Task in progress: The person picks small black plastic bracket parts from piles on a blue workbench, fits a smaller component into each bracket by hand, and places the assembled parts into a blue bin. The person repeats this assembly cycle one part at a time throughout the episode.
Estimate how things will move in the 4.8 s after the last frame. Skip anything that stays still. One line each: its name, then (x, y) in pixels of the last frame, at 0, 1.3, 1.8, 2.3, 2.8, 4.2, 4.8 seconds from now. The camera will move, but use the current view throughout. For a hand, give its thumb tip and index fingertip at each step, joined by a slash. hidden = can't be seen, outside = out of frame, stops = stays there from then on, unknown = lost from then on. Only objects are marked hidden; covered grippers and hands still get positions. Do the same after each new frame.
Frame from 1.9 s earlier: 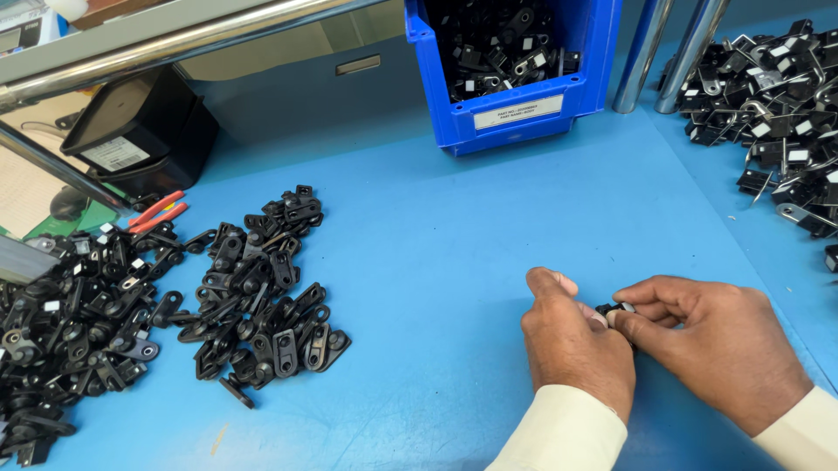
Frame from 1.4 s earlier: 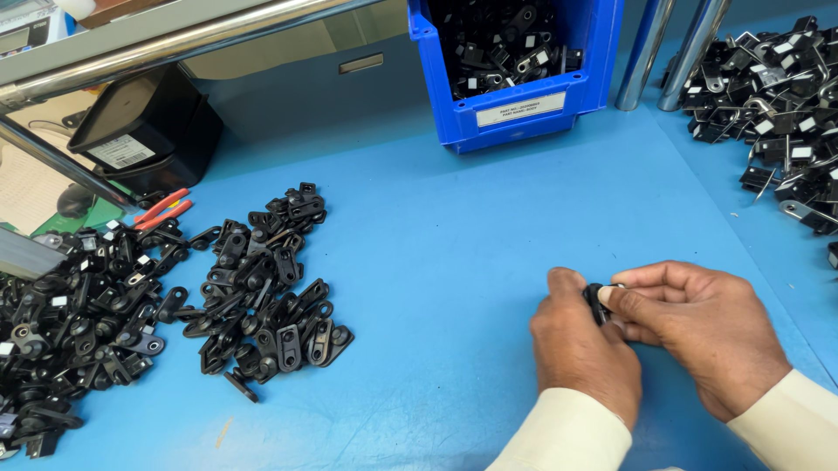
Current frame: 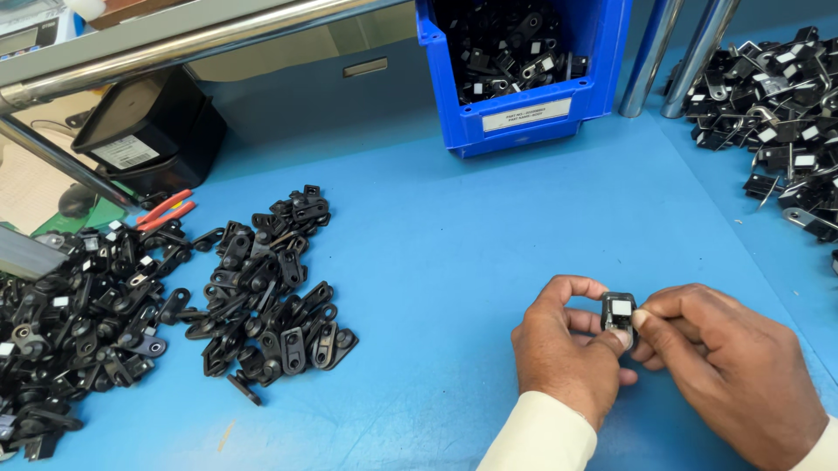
black oval plastic bracket: (618, 323) (611, 304) (624, 303) (626, 298) (619, 287) (608, 284) (595, 283)
black component with white square and metal tab: (619, 310) (597, 296) (613, 308) (617, 304) (617, 292) (609, 286) (595, 286)
left hand: (620, 334)/(608, 301) (620, 310)/(593, 287) (642, 296)/(594, 288) (637, 295)/(623, 290) (624, 288)/(609, 281) (608, 277)/(598, 281) (598, 278)/(580, 286)
right hand: (643, 326)/(640, 318) (646, 319)/(633, 317) (664, 302)/(652, 296) (661, 297)/(644, 305) (656, 286)/(644, 292) (631, 291)/(623, 297) (645, 289)/(629, 292)

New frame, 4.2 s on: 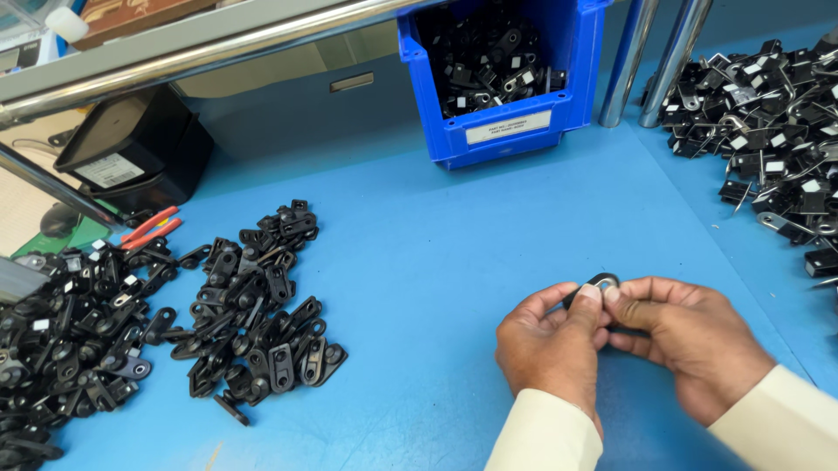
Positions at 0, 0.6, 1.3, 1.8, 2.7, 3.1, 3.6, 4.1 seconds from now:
black oval plastic bracket: (592, 290) (579, 290) (597, 303) (604, 307) (581, 305) hidden hidden hidden
black component with white square and metal tab: (593, 292) (579, 292) (597, 306) (601, 297) (570, 302) hidden hidden hidden
black oval plastic bracket: hidden hidden hidden hidden hidden hidden (285, 252) (539, 297)
left hand: (590, 283)/(581, 288) (581, 285)/(565, 293) (596, 307)/(582, 301) (610, 329)/(575, 292) (565, 342)/(537, 298) (381, 272)/(391, 274) (300, 264)/(280, 239) (529, 284)/(528, 270)
right hand: (615, 296)/(608, 302) (629, 294)/(614, 297) (623, 306)/(613, 295) (640, 293)/(629, 302) (577, 278)/(570, 280) (582, 218)/(574, 215) (638, 303)/(633, 296) (724, 180)/(749, 160)

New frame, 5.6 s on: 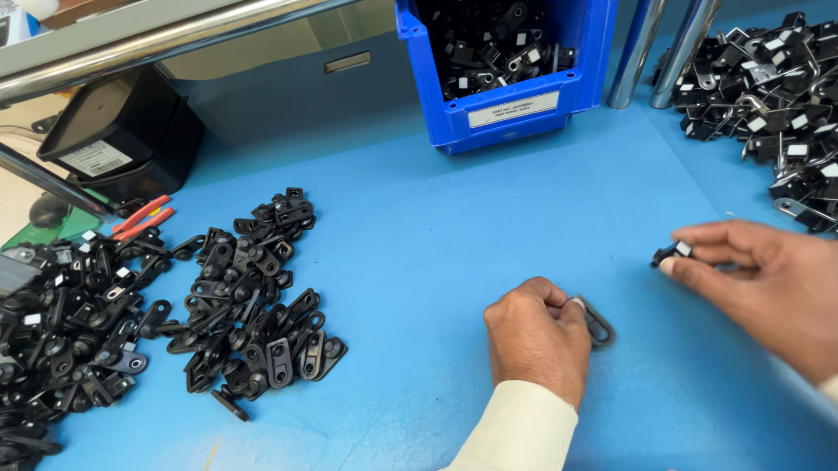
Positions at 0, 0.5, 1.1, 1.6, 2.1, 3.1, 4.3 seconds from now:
black oval plastic bracket: (593, 323) (626, 329) (629, 328) (622, 310) (614, 327) (607, 313) (606, 315)
black component with white square and metal tab: (672, 254) (640, 308) (633, 320) (633, 305) (628, 313) (617, 303) (605, 301)
left hand: (574, 302)/(567, 314) (595, 310)/(597, 322) (611, 328)/(600, 317) (610, 310)/(608, 301) (613, 330)/(597, 293) (594, 325)/(568, 287) (612, 332)/(592, 290)
right hand: (671, 270)/(680, 242) (645, 330)/(649, 301) (640, 339)/(624, 307) (635, 315)/(630, 301) (635, 315)/(629, 302) (620, 312)/(625, 298) (633, 309)/(629, 325)

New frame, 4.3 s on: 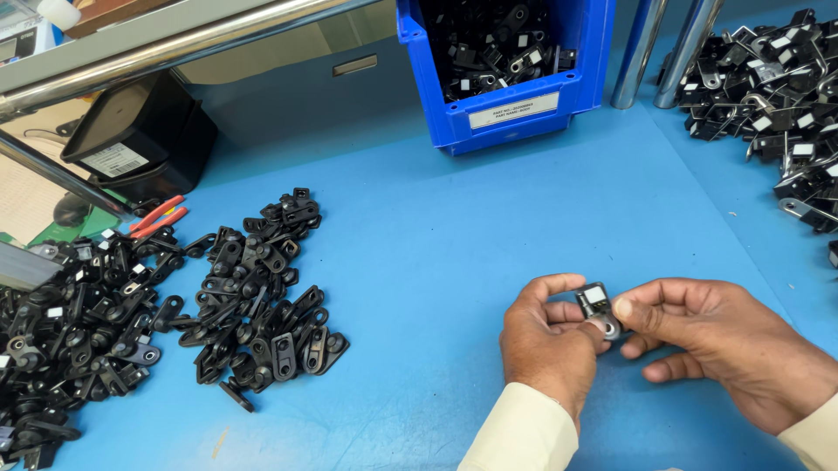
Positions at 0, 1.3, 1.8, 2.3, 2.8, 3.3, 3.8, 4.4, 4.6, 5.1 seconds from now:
black oval plastic bracket: (600, 314) (601, 311) (599, 310) (597, 310) (598, 311) (594, 314) (598, 314) (582, 297) (595, 298) (580, 293)
black component with white square and metal tab: (594, 300) (592, 298) (591, 299) (581, 302) (582, 303) (581, 305) (585, 313) (572, 303) (582, 304) (571, 302)
left hand: (602, 330)/(584, 289) (608, 324)/(586, 291) (607, 319)/(585, 286) (604, 314)/(575, 285) (604, 301)/(594, 281) (596, 311)/(587, 295) (603, 302)/(587, 298) (584, 295)/(576, 291) (594, 296)/(583, 292) (587, 295)/(565, 288)
right hand: (627, 308)/(624, 324) (631, 335)/(623, 340) (636, 318)/(619, 323) (631, 320)/(620, 326) (637, 314)/(627, 324) (635, 303)/(620, 317) (623, 295)/(635, 296) (665, 260)/(635, 291) (625, 299)/(613, 318) (627, 296)/(609, 300)

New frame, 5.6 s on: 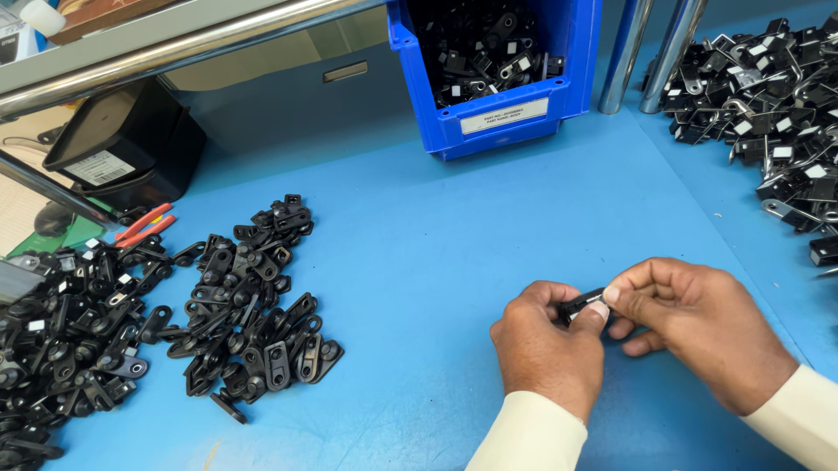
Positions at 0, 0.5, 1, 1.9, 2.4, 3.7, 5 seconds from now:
black oval plastic bracket: (585, 304) (593, 299) (602, 298) (594, 294) (592, 289) hidden hidden
black component with white square and metal tab: (576, 311) (587, 307) (598, 294) (589, 297) (593, 281) hidden hidden
left hand: (595, 307)/(581, 304) (607, 293)/(585, 303) (609, 310)/(567, 284) (591, 310)/(559, 275) (575, 300)/(569, 278) (293, 226)/(287, 210) (523, 321)/(506, 281)
right hand: (612, 291)/(607, 296) (617, 263)/(629, 287) (630, 280)/(617, 290) (626, 292)/(611, 288) (622, 280)/(604, 291) (642, 299)/(630, 290) (673, 151)/(678, 134)

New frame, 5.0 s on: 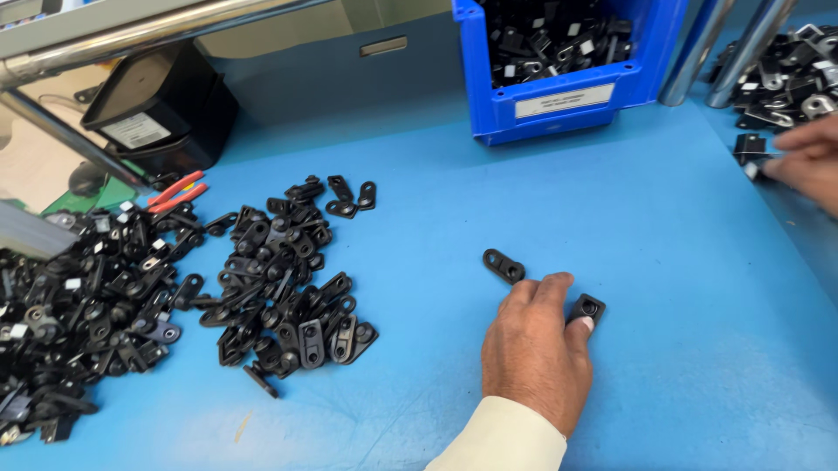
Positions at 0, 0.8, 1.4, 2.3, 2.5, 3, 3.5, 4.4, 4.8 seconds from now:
black oval plastic bracket: (585, 313) (596, 318) (615, 337) (673, 338) (679, 344) (676, 349) (679, 323) (657, 331) (657, 341)
black component with white square and metal tab: (759, 169) (789, 188) (748, 227) (698, 310) (687, 322) (681, 328) (683, 314) (663, 318) (665, 318)
left hand: (580, 326)/(562, 281) (601, 333)/(584, 307) (600, 324)/(589, 335) (639, 315)/(639, 326) (648, 317)/(647, 329) (655, 319)/(647, 319) (670, 335)/(657, 325) (647, 328)/(634, 333) (647, 329)/(626, 332)
right hand: (746, 154)/(754, 136) (771, 193)/(768, 156) (734, 238)/(741, 209) (707, 333)/(707, 305) (696, 344)/(694, 312) (685, 346)/(687, 309) (682, 327)/(678, 306) (668, 335)/(665, 307) (671, 333)/(661, 305)

